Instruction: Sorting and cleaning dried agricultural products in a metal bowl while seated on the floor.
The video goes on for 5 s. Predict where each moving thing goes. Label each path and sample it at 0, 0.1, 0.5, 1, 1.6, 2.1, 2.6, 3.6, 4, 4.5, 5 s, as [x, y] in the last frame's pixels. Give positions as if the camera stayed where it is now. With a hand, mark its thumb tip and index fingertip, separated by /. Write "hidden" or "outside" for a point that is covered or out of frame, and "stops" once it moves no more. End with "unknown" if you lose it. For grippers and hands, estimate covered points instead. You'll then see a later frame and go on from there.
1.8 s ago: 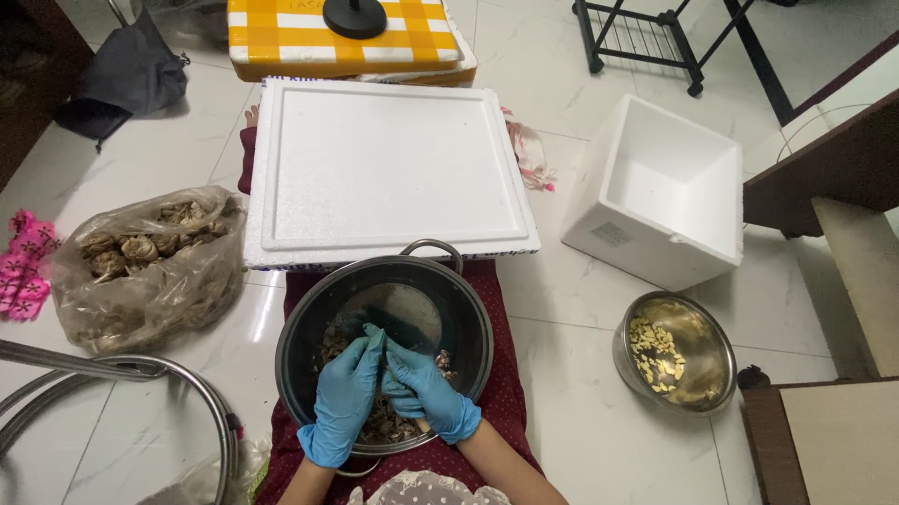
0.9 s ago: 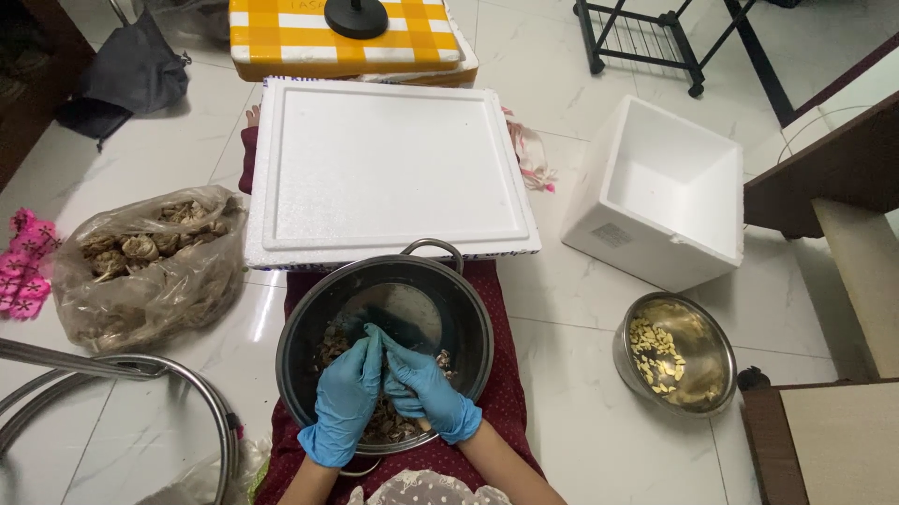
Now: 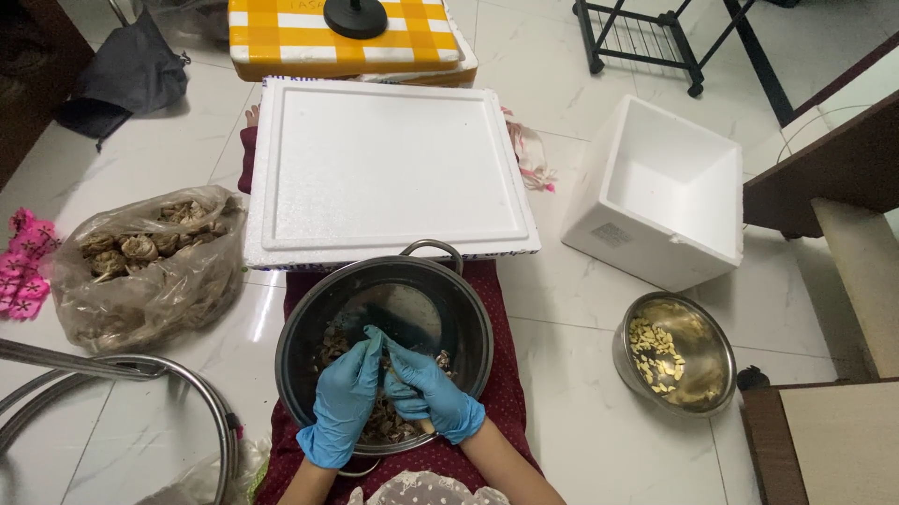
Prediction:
small wooden-handled knife: [399, 382] [399, 382] [402, 385] [403, 386] [403, 382] [406, 376] [407, 374] [427, 379] [428, 376] [435, 373] [443, 369]
garlic clove: [382, 344] [384, 344] [383, 344] [374, 342] [384, 340] [364, 340] [368, 339] [421, 347] [414, 348] hidden hidden
left hand: [375, 352]/[379, 346] [379, 352]/[382, 353] [377, 352]/[380, 354] [382, 352]/[383, 345] [370, 346]/[381, 356] [372, 345]/[372, 342] [365, 348]/[378, 362] [380, 349]/[384, 372] [378, 347]/[382, 368] [402, 356]/[401, 352] [407, 371]/[402, 371]
right hand: [393, 362]/[372, 335] [393, 362]/[372, 335] [392, 364]/[371, 334] [388, 368]/[369, 334] [395, 358]/[374, 331] [398, 350]/[384, 318] [395, 352]/[380, 325] [421, 340]/[420, 356] [416, 340]/[409, 344] [421, 342]/[416, 345] [430, 339]/[426, 342]

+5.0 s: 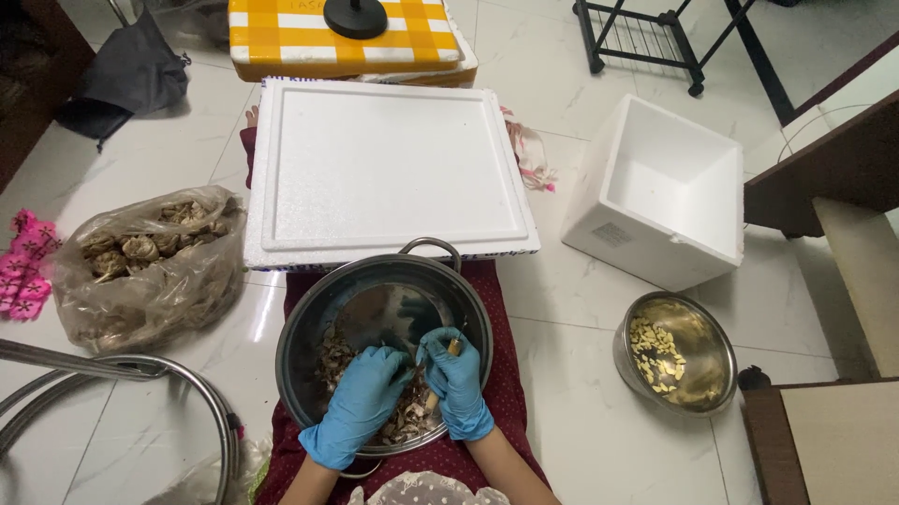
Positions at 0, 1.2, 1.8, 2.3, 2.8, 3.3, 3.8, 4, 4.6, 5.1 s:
small wooden-handled knife: [444, 369] [658, 341] [578, 328] [412, 328] [407, 336] [416, 329] [413, 335] [419, 329] [397, 359] [392, 362]
garlic clove: hidden hidden hidden [377, 328] [381, 347] [388, 330] [380, 330] [378, 333] [370, 336] [365, 337]
left hand: [408, 372]/[403, 372] [404, 385]/[402, 360] [414, 369]/[402, 356] [378, 341]/[371, 333] [390, 355]/[372, 322] [391, 345]/[378, 332] [375, 347]/[382, 344] [368, 344]/[380, 340] [361, 337]/[373, 354] [355, 339]/[364, 356]
right hand: [430, 339]/[427, 342] [640, 322]/[632, 327] [559, 314]/[552, 291] [384, 324]/[400, 338] [381, 340]/[388, 344] [394, 330]/[393, 320] [391, 334]/[385, 326] [404, 326]/[395, 300] [381, 352]/[364, 317] [375, 357]/[359, 321]

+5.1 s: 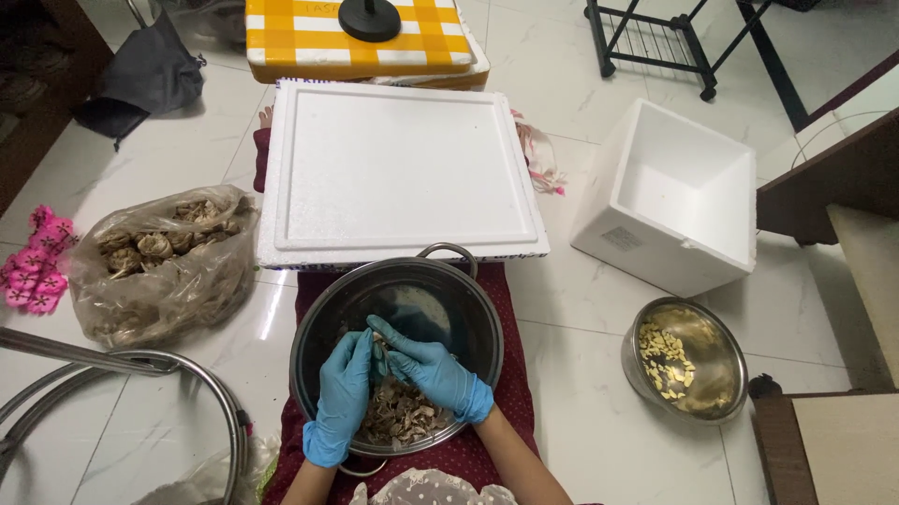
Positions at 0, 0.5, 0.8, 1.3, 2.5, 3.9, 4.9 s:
left hand: [367, 338]/[376, 355] [369, 337]/[377, 364] [371, 338]/[377, 365] [366, 341]/[379, 342] [368, 342]/[384, 353] [380, 348]/[396, 352] [384, 345]/[396, 337]

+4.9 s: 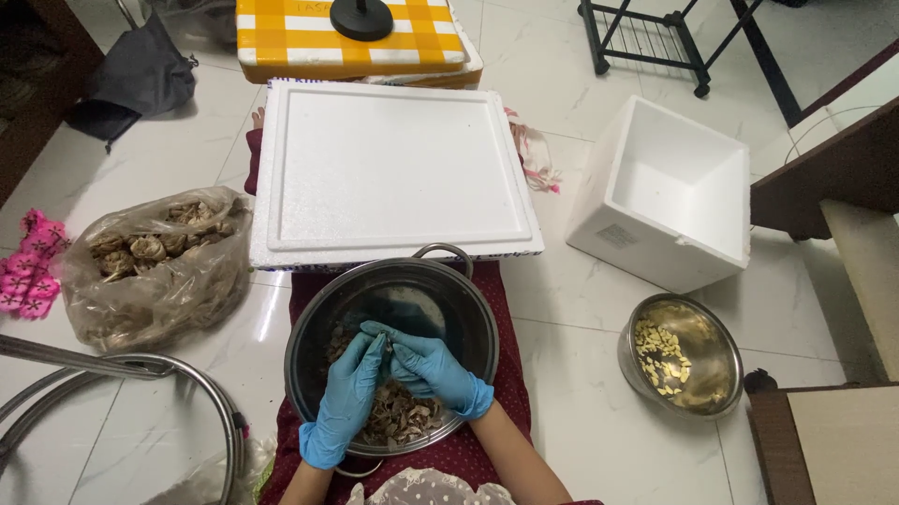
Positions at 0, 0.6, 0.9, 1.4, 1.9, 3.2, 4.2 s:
left hand: [379, 345]/[391, 337] [377, 342]/[388, 349] [377, 341]/[386, 349] [375, 339]/[384, 355] [374, 338]/[390, 339] [375, 342]/[388, 348] [371, 342]/[384, 335]

